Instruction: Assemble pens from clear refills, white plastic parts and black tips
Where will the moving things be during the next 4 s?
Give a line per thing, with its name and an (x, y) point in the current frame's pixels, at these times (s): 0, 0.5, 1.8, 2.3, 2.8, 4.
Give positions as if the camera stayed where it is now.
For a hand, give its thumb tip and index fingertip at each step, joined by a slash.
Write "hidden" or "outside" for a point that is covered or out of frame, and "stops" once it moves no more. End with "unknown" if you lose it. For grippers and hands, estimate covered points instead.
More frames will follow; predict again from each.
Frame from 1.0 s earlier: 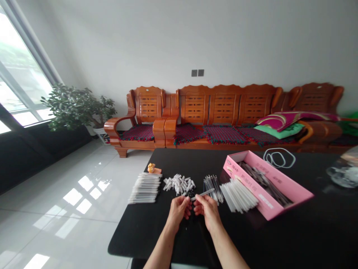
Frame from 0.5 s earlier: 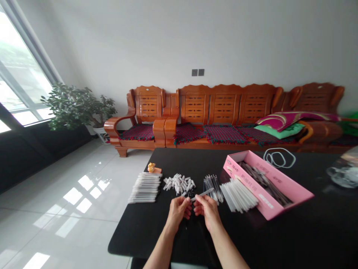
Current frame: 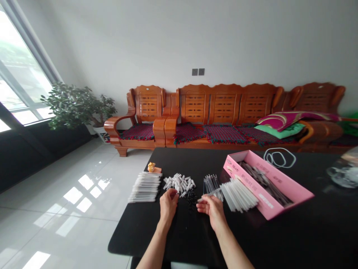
translucent pen barrel: (209, 195) (202, 199) (184, 197) (184, 197) (142, 177) hidden
white plastic pen cap: hidden (171, 186) (177, 190) (178, 191) hidden hidden
left hand: (180, 194)/(180, 194) (178, 191)/(176, 187) (179, 186)/(180, 190) (180, 187)/(181, 189) (134, 172)/(135, 172) (144, 178)/(144, 175)
right hand: (202, 195)/(203, 197) (198, 198)/(197, 204) (189, 200)/(187, 210) (189, 197)/(186, 206) (206, 200)/(203, 205) (231, 199)/(232, 200)

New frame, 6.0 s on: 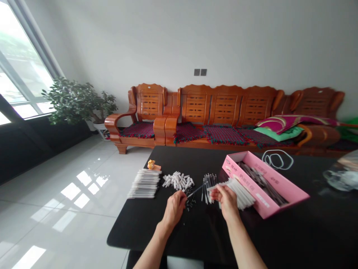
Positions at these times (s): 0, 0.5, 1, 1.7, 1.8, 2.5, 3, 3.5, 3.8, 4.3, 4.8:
translucent pen barrel: (218, 186) (219, 184) (203, 193) (211, 191) (210, 192) (202, 191) stops
left hand: (185, 197)/(187, 201) (184, 200)/(186, 203) (192, 195)/(191, 199) (184, 207)/(187, 205) (185, 203)/(186, 203) (189, 197)/(189, 196) (191, 196)/(188, 196) (191, 196)/(189, 194) (189, 192)/(190, 191) (190, 193)/(188, 198) (190, 193)/(189, 200)
right hand: (216, 185)/(217, 189) (218, 182)/(218, 185) (204, 191)/(204, 193) (208, 191)/(209, 191) (207, 191)/(207, 192) (199, 189)/(199, 192) stops

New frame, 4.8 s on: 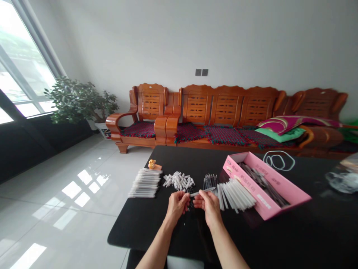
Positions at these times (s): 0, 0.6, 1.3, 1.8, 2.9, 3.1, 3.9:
translucent pen barrel: (202, 192) (202, 192) (202, 192) (200, 191) (207, 200) (206, 199) (184, 194)
white plastic pen cap: hidden hidden hidden hidden hidden (172, 176) (176, 187)
left hand: (190, 193)/(189, 201) (192, 196)/(189, 194) (191, 194)/(189, 201) (191, 197)/(189, 203) (172, 180)/(177, 179) (174, 178)/(177, 177) (178, 186)/(180, 187)
right hand: (199, 189)/(200, 194) (200, 189)/(200, 194) (199, 189)/(200, 194) (199, 190)/(197, 191) (204, 195)/(206, 201) (203, 195)/(204, 200) (190, 200)/(186, 199)

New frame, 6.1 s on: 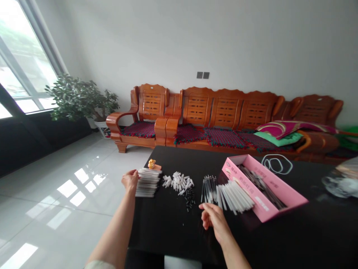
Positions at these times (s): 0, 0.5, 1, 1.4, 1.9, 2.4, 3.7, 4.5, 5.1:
translucent pen barrel: hidden hidden (219, 192) (206, 200) (202, 201) (201, 200) (213, 199) (214, 200) (223, 185)
thin ink refill: hidden hidden hidden hidden hidden hidden (203, 192) (195, 182) (196, 194)
left hand: (137, 171)/(138, 171) (137, 173)/(138, 172) (152, 177)/(153, 173) (174, 191)/(175, 187) (180, 194)/(183, 191) (193, 200)/(196, 197) (202, 200)/(202, 201) (189, 190)/(190, 193) (185, 199)/(186, 202)
right hand: (203, 202)/(201, 207) (218, 200)/(220, 203) (221, 198)/(221, 199) (207, 201)/(208, 207) (201, 206)/(200, 203) (200, 205)/(200, 203) (212, 203)/(211, 200) (212, 203)/(211, 200) (219, 185)/(220, 183)

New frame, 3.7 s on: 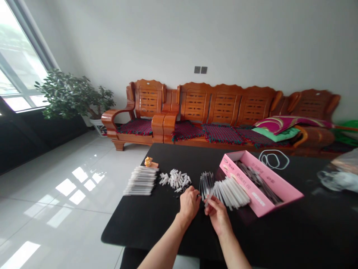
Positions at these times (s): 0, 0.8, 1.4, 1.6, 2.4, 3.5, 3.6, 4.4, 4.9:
translucent pen barrel: (210, 196) (210, 196) (220, 181) (219, 182) (214, 183) (205, 193) (203, 193) (199, 191) (199, 191)
thin ink refill: (200, 188) (192, 179) (192, 191) (193, 191) (194, 190) hidden hidden hidden hidden
left hand: (199, 196)/(199, 198) (186, 187)/(187, 189) (181, 196)/(183, 199) (182, 197)/(183, 200) (185, 193)/(185, 197) (182, 195)/(182, 195) (182, 193)/(182, 193) (184, 193)/(183, 194) (184, 194)/(184, 195)
right hand: (209, 199)/(208, 197) (209, 200)/(207, 197) (215, 181)/(217, 180) (214, 182)/(216, 181) (208, 184)/(209, 183) (201, 193)/(200, 192) (200, 194)/(199, 193) (195, 191)/(195, 191) (194, 191)/(195, 191)

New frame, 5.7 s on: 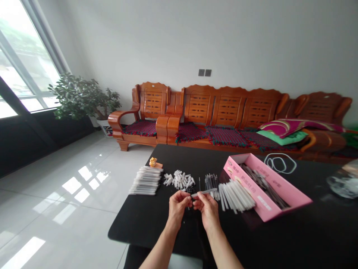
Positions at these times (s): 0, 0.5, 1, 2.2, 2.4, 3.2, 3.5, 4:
left hand: (191, 196)/(190, 197) (190, 195)/(191, 196) (191, 197)/(190, 201) (191, 194)/(191, 200) (192, 195)/(190, 201) (192, 195)/(191, 204) (192, 195)/(191, 203) (179, 179)/(179, 177)

